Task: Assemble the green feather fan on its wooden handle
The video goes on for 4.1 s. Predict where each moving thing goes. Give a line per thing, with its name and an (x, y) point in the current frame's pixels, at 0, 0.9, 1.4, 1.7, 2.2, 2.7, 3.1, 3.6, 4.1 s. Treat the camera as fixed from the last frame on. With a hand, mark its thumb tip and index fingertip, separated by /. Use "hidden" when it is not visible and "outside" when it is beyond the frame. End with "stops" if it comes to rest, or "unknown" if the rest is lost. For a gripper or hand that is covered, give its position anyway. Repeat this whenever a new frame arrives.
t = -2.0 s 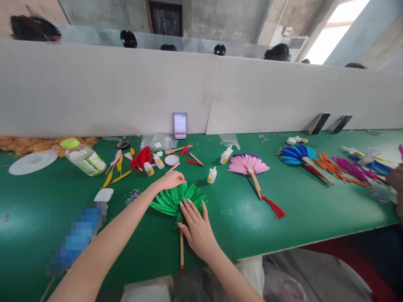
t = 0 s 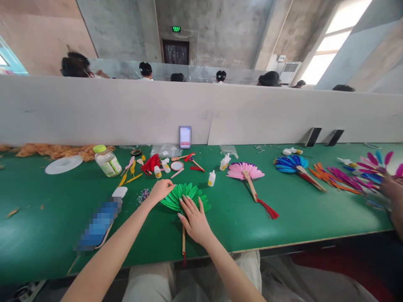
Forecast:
left hand: (176, 185)/(173, 189) (172, 194)/(168, 205) (187, 239)/(179, 253) (188, 239)/(177, 250) (190, 237)/(179, 252) (189, 238)/(179, 252) (169, 211)/(161, 225) (164, 198)/(160, 209) (162, 200)/(161, 207)
right hand: (180, 216)/(180, 200) (181, 216)/(179, 202) (182, 215)/(179, 200) (179, 218)/(176, 203) (179, 218)/(176, 204) (177, 220)/(174, 206) stops

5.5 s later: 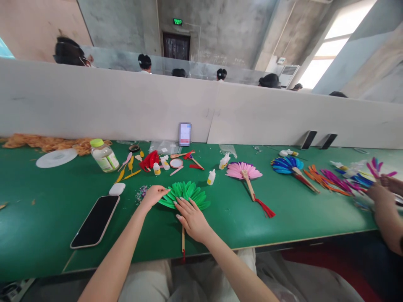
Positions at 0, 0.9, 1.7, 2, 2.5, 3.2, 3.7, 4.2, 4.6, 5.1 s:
left hand: (172, 190)/(167, 197) (173, 183)/(169, 188) (174, 185)/(171, 189) (174, 185)/(171, 188) (173, 180)/(170, 186) (180, 224)/(174, 236) (189, 236)/(183, 247) (189, 236)/(183, 247) (189, 237)/(183, 246) (186, 233)/(184, 240)
right hand: (179, 217)/(174, 204) (179, 217)/(175, 203) (179, 218)/(175, 204) (179, 219)/(175, 204) (179, 218)/(175, 204) (191, 210)/(186, 195) (187, 212)/(182, 201) (188, 211)/(182, 201) (188, 212)/(182, 200) (209, 221)/(203, 235)

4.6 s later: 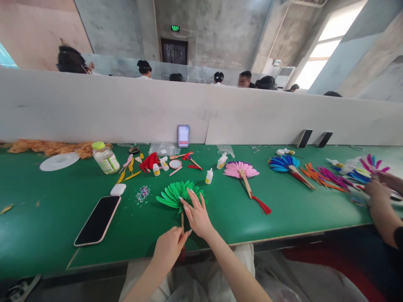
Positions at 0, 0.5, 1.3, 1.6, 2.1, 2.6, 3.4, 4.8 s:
green feather fan with wooden handle: (182, 201) (183, 202) (191, 187) (186, 196) stops
left hand: (187, 233)/(181, 242) (184, 229)/(183, 237) (189, 229)/(187, 234) (187, 238)/(184, 250) (182, 237)/(180, 249) (165, 208)/(168, 205) (174, 172)/(177, 170) (170, 173)/(172, 169)
right hand: (186, 209)/(180, 198) (205, 216)/(201, 230) (189, 204)/(183, 211) (183, 201)/(182, 213) (178, 213)/(183, 223) (184, 201)/(186, 215) (194, 170)/(191, 175) (189, 178)/(183, 180)

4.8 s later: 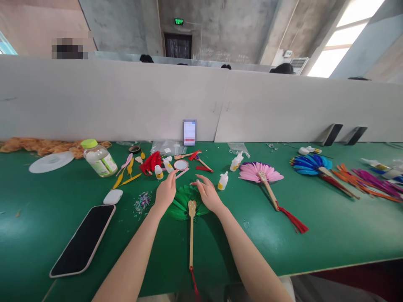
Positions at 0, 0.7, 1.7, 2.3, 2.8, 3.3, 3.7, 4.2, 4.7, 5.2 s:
pink tweezers: (182, 173) (182, 173) (182, 173) (182, 173) (182, 173) (182, 173) (182, 173) (180, 177) (179, 181) (185, 180)
left hand: (175, 178)/(178, 172) (176, 192)/(187, 190) (165, 186)/(173, 182) (192, 185)/(193, 169) (194, 186)/(194, 170) (181, 178)/(183, 171) (185, 175)/(183, 172) (183, 180)/(182, 171) (192, 174)/(189, 171) (192, 175)/(192, 176)
right hand: (198, 184)/(190, 185) (200, 180)/(193, 184) (202, 179)/(195, 182) (195, 182)/(190, 193) (194, 187)/(191, 191) (201, 177)/(204, 187) (205, 177)/(202, 183) (203, 179)/(200, 183) (202, 178)/(199, 185) (202, 179)/(199, 186)

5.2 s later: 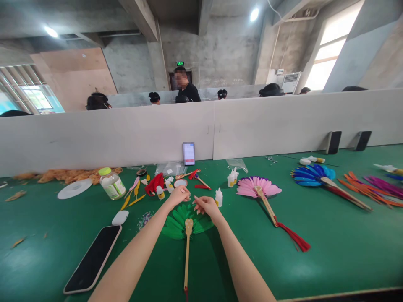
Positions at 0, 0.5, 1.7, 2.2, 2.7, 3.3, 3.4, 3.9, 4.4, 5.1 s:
pink tweezers: (185, 199) hidden hidden hidden hidden hidden hidden (186, 195) (185, 202) (158, 189)
left hand: (189, 194)/(189, 194) (185, 183)/(183, 190) (183, 178)/(180, 176) (182, 179)/(179, 177) (181, 180)/(178, 178) (184, 176)/(182, 175) (186, 174)/(184, 179) (193, 193)/(189, 204) (187, 198)/(185, 206) (165, 190)/(170, 193)
right hand: (195, 196)/(195, 204) (197, 196)/(194, 200) (199, 197)/(195, 196) (200, 200)/(195, 197) (198, 196)/(194, 198) (198, 195)/(194, 199) (199, 193)/(195, 199) (196, 196)/(197, 207) (191, 199)/(197, 210) (178, 179)/(182, 197)

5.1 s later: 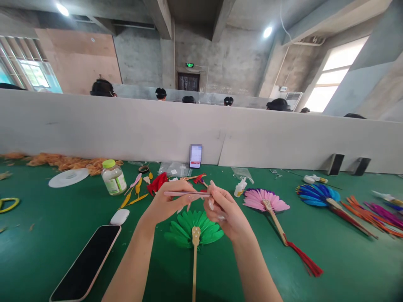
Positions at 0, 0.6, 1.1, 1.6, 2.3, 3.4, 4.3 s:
pink tweezers: (187, 194) (176, 199) (177, 213) (184, 222) (181, 199) (186, 182) (190, 200)
left hand: (195, 195)/(198, 199) (184, 196)/(193, 201) (188, 209)/(197, 201) (194, 209)/(200, 202) (192, 196)/(196, 199) (191, 177)/(198, 182) (198, 197)/(207, 191)
right hand: (212, 186)/(214, 205) (208, 186)/(204, 215) (210, 185)/(206, 212) (206, 185)/(206, 208) (204, 178)/(206, 197) (215, 171)/(212, 193) (210, 174)/(213, 193)

